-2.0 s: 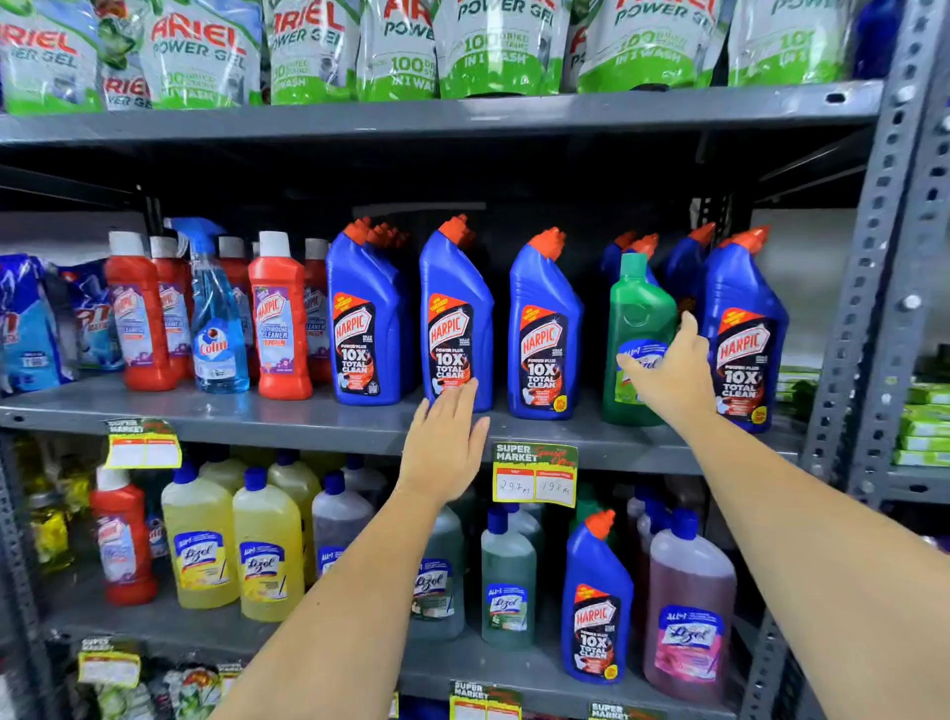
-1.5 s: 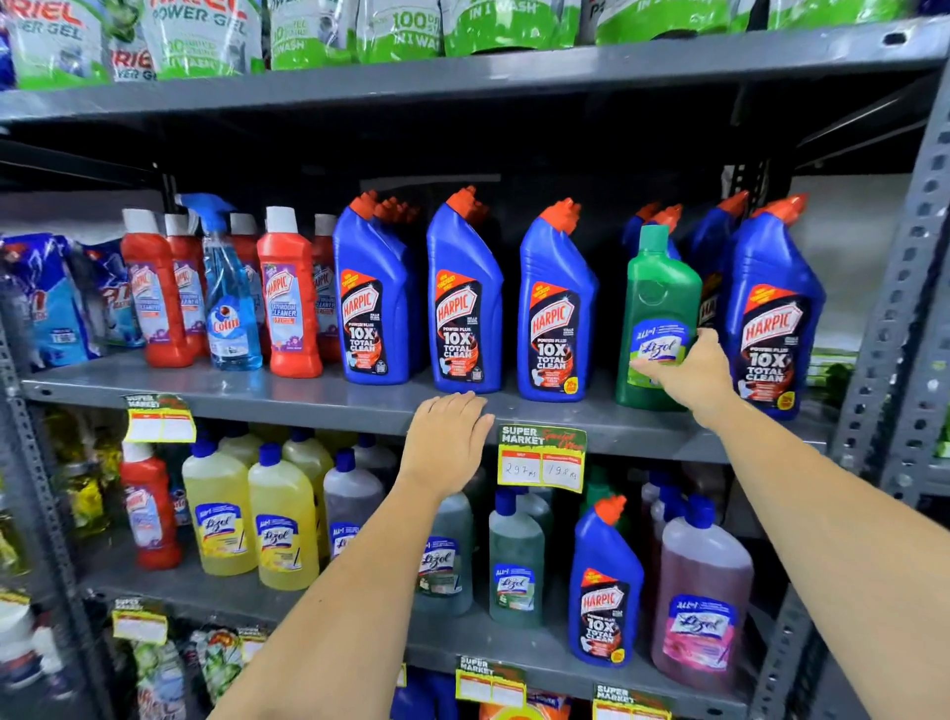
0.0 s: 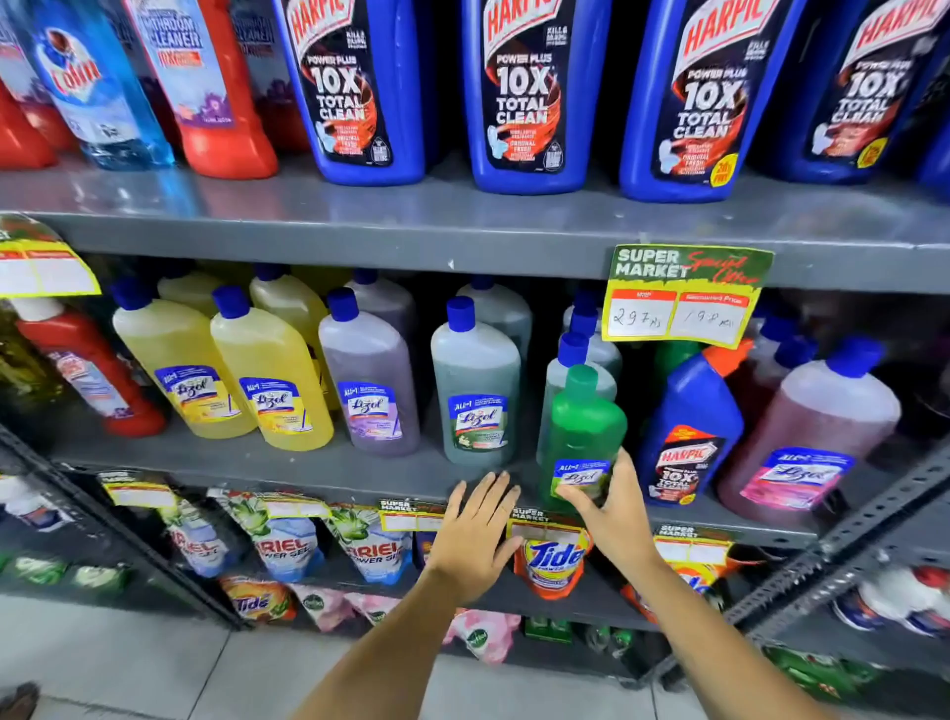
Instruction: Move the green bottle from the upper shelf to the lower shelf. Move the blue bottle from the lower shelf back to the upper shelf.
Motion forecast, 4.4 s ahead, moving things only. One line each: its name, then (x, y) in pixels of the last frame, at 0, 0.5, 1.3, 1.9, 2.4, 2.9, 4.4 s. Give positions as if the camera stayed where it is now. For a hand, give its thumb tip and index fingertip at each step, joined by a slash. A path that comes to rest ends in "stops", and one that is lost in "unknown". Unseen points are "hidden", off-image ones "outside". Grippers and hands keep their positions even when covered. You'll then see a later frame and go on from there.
blue Harpic bottle: (687, 430) (693, 426) (879, 442) outside outside outside (920, 27)
left hand: (518, 533)/(513, 486) (518, 533)/(511, 487) (570, 467)/(572, 399) (627, 219)/(598, 211) (606, 227)/(600, 203) (611, 223)/(596, 207) (552, 325)/(541, 259)
right hand: (559, 488)/(585, 448) (668, 449)/(733, 439) (728, 504)/(822, 464) (899, 53)/outside (801, 165)/outside (779, 159)/outside (738, 351)/(762, 325)

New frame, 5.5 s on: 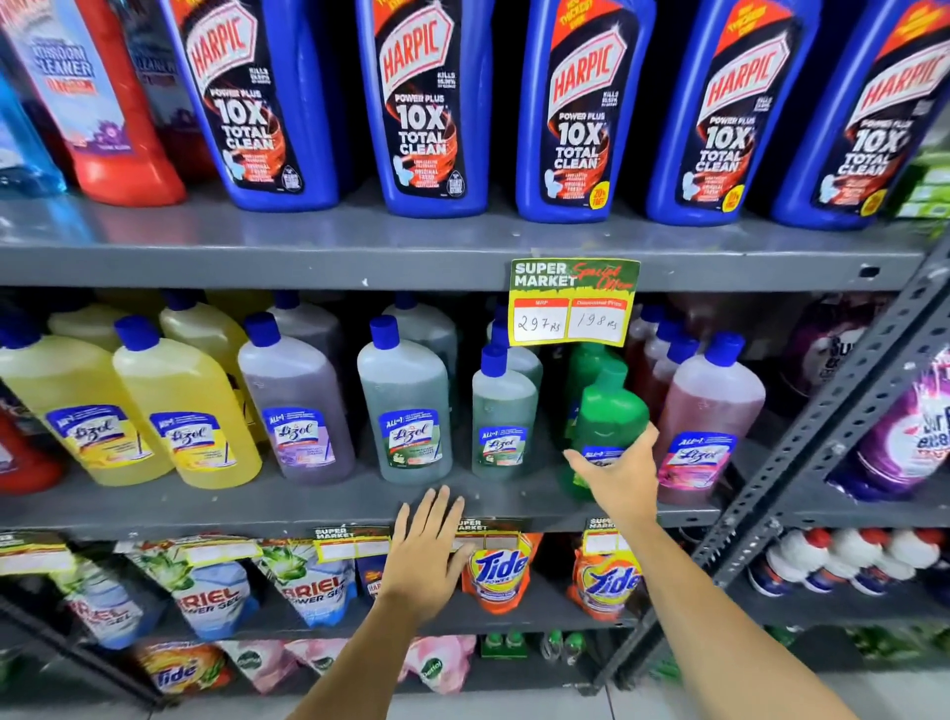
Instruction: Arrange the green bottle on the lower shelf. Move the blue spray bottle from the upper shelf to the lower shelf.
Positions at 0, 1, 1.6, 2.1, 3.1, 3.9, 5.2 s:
blue Colin spray bottle: (15, 141) (15, 141) (15, 141) (15, 141) (15, 141) outside outside
left hand: (469, 539)/(458, 494) (471, 539)/(458, 492) (447, 514)/(442, 463) outside outside outside outside
right hand: (565, 453)/(626, 424) (561, 465)/(616, 441) (564, 474)/(592, 441) (151, 235)/(160, 126) outside outside (15, 465)/(74, 422)

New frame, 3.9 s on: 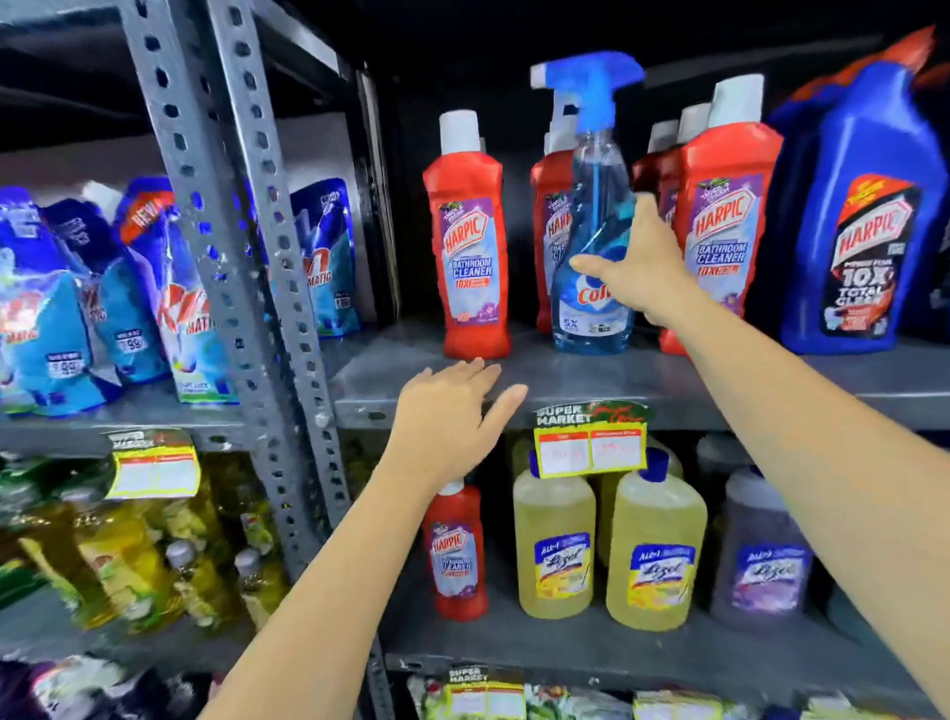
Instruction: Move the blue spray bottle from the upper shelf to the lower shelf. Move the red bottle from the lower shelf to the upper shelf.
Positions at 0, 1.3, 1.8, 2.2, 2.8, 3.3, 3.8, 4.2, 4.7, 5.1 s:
blue Colin spray bottle: (595, 223) (518, 567) (504, 573) (465, 577) stops
red Harpic bottle: (454, 549) (454, 549) (454, 549) (454, 549) (459, 508) (496, 420) (584, 234) (578, 239) stops
left hand: (514, 390)/(494, 367) (460, 702)/(452, 636) (458, 706)/(451, 638) (460, 707)/(451, 638) (458, 673)/(453, 607) (453, 587)/(445, 529) (468, 427)/(468, 383) stops
right hand: (569, 263)/(614, 222) (520, 597)/(553, 553) (520, 592)/(556, 537) (487, 583)/(504, 554) (444, 540)/(474, 511) (463, 490)/(493, 425) (564, 262)/(589, 225) (558, 321)/(583, 273) stops

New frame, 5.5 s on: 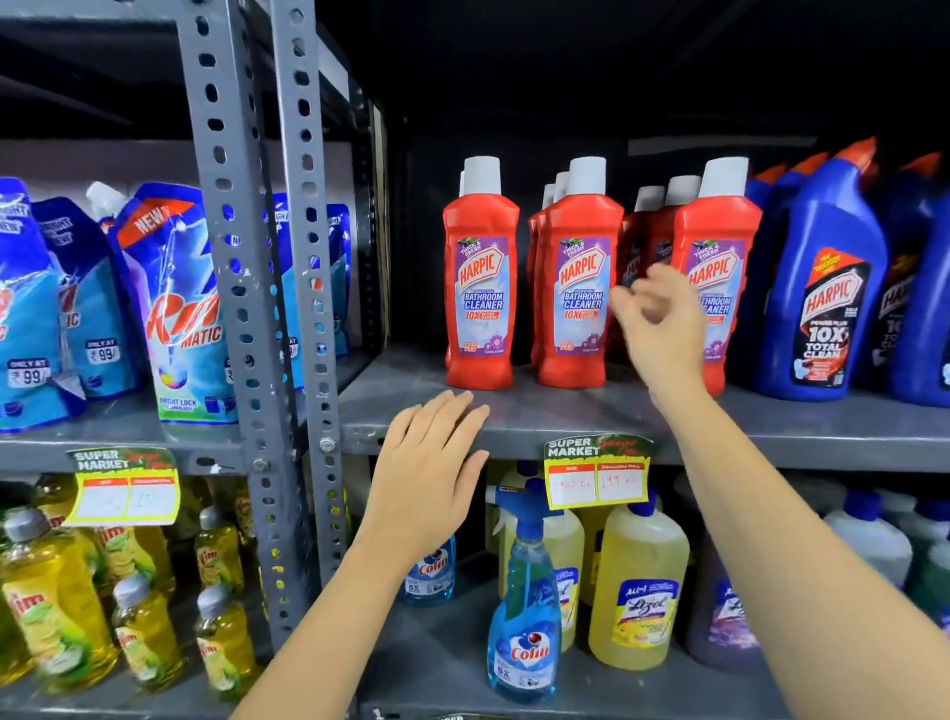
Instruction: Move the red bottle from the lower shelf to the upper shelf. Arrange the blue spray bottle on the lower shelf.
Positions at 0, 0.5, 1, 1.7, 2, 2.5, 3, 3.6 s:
blue Colin spray bottle: (525, 601) (525, 601) (514, 591) (427, 561) (409, 557) (404, 564) (407, 561) (413, 563)
left hand: (477, 449)/(479, 409) (466, 646)/(466, 594) outside/(446, 719) outside/(445, 685) outside/(443, 709) outside/(449, 682) stops
right hand: (612, 292)/(644, 271) (561, 589)/(567, 562) (522, 654)/(542, 621) (440, 619)/(460, 595) (414, 620)/(445, 573) (416, 603)/(430, 550) (417, 605)/(428, 551) (419, 607)/(437, 551)

